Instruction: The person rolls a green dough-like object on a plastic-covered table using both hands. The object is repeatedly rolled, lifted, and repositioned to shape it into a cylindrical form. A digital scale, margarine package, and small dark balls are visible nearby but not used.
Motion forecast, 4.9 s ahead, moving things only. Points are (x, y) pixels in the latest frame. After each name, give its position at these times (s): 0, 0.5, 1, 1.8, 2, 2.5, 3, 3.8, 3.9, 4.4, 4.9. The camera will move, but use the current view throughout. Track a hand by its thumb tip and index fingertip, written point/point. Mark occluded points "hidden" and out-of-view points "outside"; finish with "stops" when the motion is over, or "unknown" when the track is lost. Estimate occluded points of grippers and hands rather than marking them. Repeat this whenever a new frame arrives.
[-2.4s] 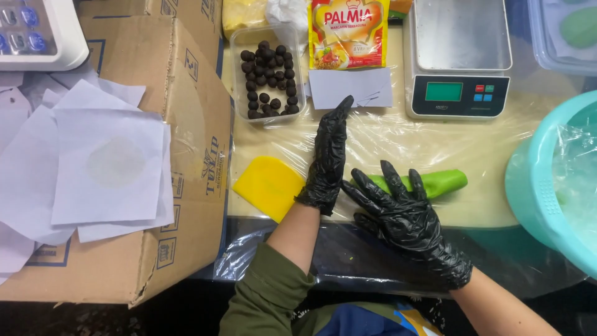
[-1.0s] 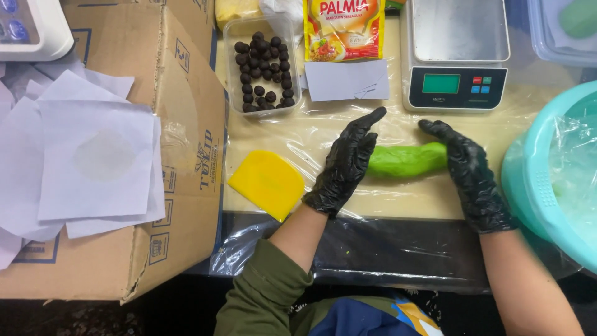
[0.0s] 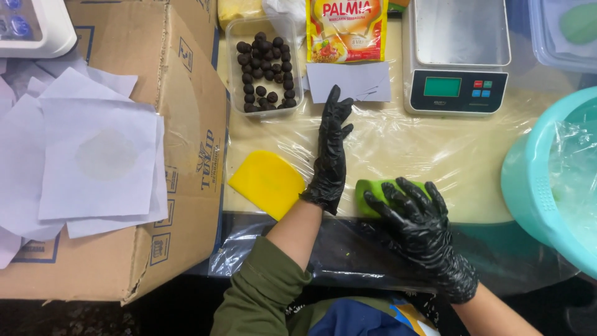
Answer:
green dough: (394, 198) (391, 150) (398, 171) (406, 194) (407, 184) (403, 173) (406, 160) (406, 167) (403, 156) (402, 194) (406, 162)
left hand: (337, 120)/(333, 89) (343, 120)/(335, 90) (353, 123)/(350, 95) (358, 119)/(347, 101) (359, 117)/(350, 101) (356, 116)/(354, 100) (354, 117)/(353, 99) (356, 120)/(358, 99) (349, 117)/(354, 96) (360, 120)/(351, 104) (350, 111)/(356, 98)
right hand: (370, 226)/(370, 199) (375, 123)/(379, 99) (362, 202)/(360, 172) (383, 224)/(382, 175) (367, 206)/(366, 166) (358, 189)/(354, 149) (355, 157)/(356, 120) (357, 180)/(354, 149) (355, 149)/(352, 123) (363, 226)/(353, 199) (370, 146)/(360, 134)

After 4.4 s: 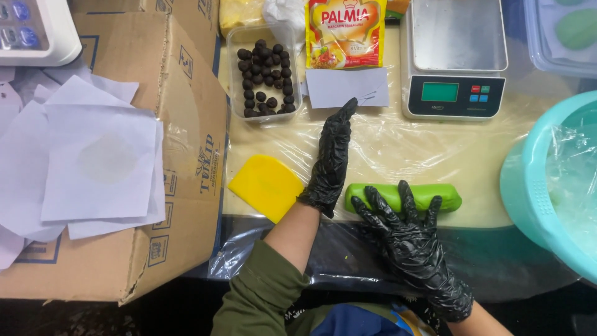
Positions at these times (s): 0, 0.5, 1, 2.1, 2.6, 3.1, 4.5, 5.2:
green dough: (403, 198) (407, 167) (394, 187) (395, 190) (403, 168) (403, 197) (402, 166) (393, 168)
left hand: (362, 125)/(353, 109) (351, 116)/(358, 103) (365, 118)/(352, 105) (361, 125)/(357, 109) (332, 116)/(343, 96) (324, 113)/(343, 97) (333, 114)/(347, 97) (380, 128)/(386, 108)
right hand: (365, 230)/(355, 203) (371, 150)/(362, 139) (386, 210)/(391, 165) (386, 216)/(385, 175) (366, 131)/(360, 110) (351, 229)/(346, 197) (359, 155)/(355, 133) (379, 192)/(386, 141)

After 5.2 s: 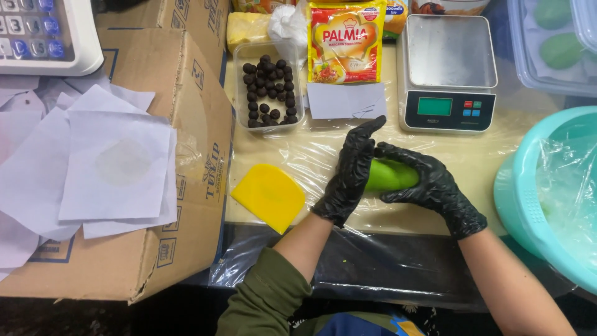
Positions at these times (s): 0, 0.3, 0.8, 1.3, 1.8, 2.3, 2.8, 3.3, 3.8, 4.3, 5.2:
green dough: (388, 175) (382, 177) (381, 161) (372, 176) (375, 174) (386, 192) (385, 171) (383, 197) (368, 170) (384, 174) (372, 163)
left hand: (375, 137)/(381, 118) (366, 145)/(379, 117) (364, 136)/(363, 120) (360, 134)/(361, 119) (360, 133)/(362, 121) (360, 139)/(358, 123) (351, 131)/(353, 115) (360, 138)/(358, 119) (337, 130)/(348, 115) (375, 172)/(364, 128) (364, 151)/(354, 112)
right hand: (375, 199)/(381, 150) (365, 191)/(369, 162) (376, 180)/(377, 154) (353, 187)/(344, 155) (352, 181)/(350, 152) (351, 209)/(346, 179) (346, 168)/(349, 131) (343, 222)/(338, 194) (346, 172)/(340, 142) (394, 161)/(390, 133) (396, 138)/(381, 123)

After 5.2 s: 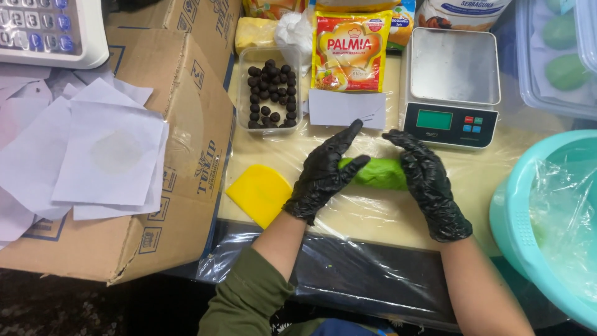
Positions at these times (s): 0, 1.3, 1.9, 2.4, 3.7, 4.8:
green dough: (377, 174) (372, 193) (372, 190) (365, 204) (367, 205) (366, 169)
left hand: (369, 161)/(362, 123) (358, 222)/(365, 185) (358, 190)/(359, 175) (349, 227)/(362, 182) (346, 232)/(364, 189) (358, 174)/(359, 143)
right hand: (402, 151)/(389, 135) (377, 224)/(372, 202) (379, 201)/(368, 186) (371, 238)/(357, 187) (376, 235)/(367, 211) (373, 173)/(371, 154)

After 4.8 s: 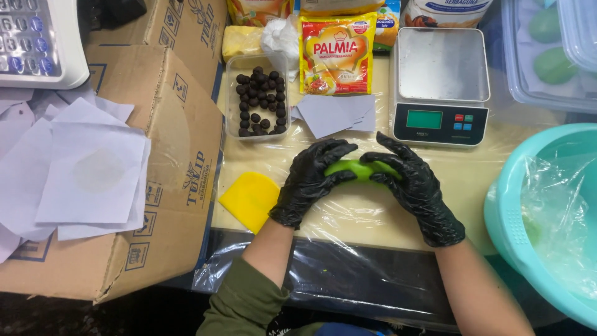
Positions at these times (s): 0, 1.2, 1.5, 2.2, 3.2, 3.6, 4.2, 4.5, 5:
green dough: (363, 171) (364, 177) (361, 199) (366, 191) (364, 179) (368, 182) (381, 157) (373, 180) (360, 206)
left hand: (356, 176)/(355, 145) (358, 187)/(359, 161) (348, 232)/(359, 204) (349, 201)/(353, 182) (365, 200)/(361, 137) (389, 189)/(381, 139) (349, 157)/(341, 126) (365, 163)/(359, 129) (338, 151)/(349, 129)
right hand: (371, 175)/(367, 156) (362, 190)/(360, 160) (374, 234)/(364, 215) (371, 208)/(362, 197) (369, 219)/(362, 158) (360, 182)/(360, 157) (365, 175)/(387, 146) (379, 164)/(378, 157) (355, 232)/(342, 189)

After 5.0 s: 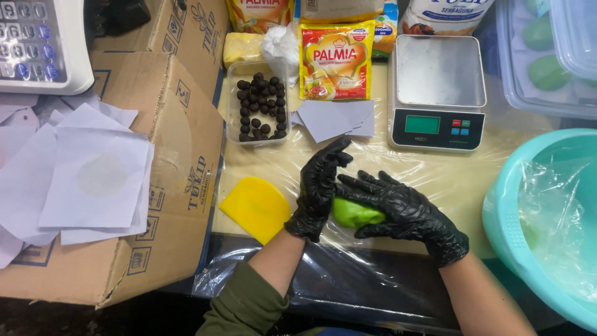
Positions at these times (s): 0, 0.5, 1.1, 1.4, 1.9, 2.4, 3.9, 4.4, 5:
green dough: (358, 212) (386, 180) (366, 199) (363, 219) (356, 233) (374, 164) (357, 224) (370, 222) (365, 178)
left hand: (337, 158)/(347, 136) (335, 154)/(348, 133) (359, 168)/(366, 170) (366, 178)/(367, 149) (339, 156)/(350, 137) (339, 155)/(345, 135) (343, 158)/(348, 154) (344, 159)/(352, 151) (358, 172)/(356, 141)
right hand: (353, 238)/(340, 195) (375, 203)/(378, 167) (362, 185)/(357, 151) (363, 231)/(360, 213) (358, 265)/(340, 212) (361, 189)/(367, 162) (372, 263)/(347, 205) (367, 243)/(353, 207) (373, 179)/(375, 153)

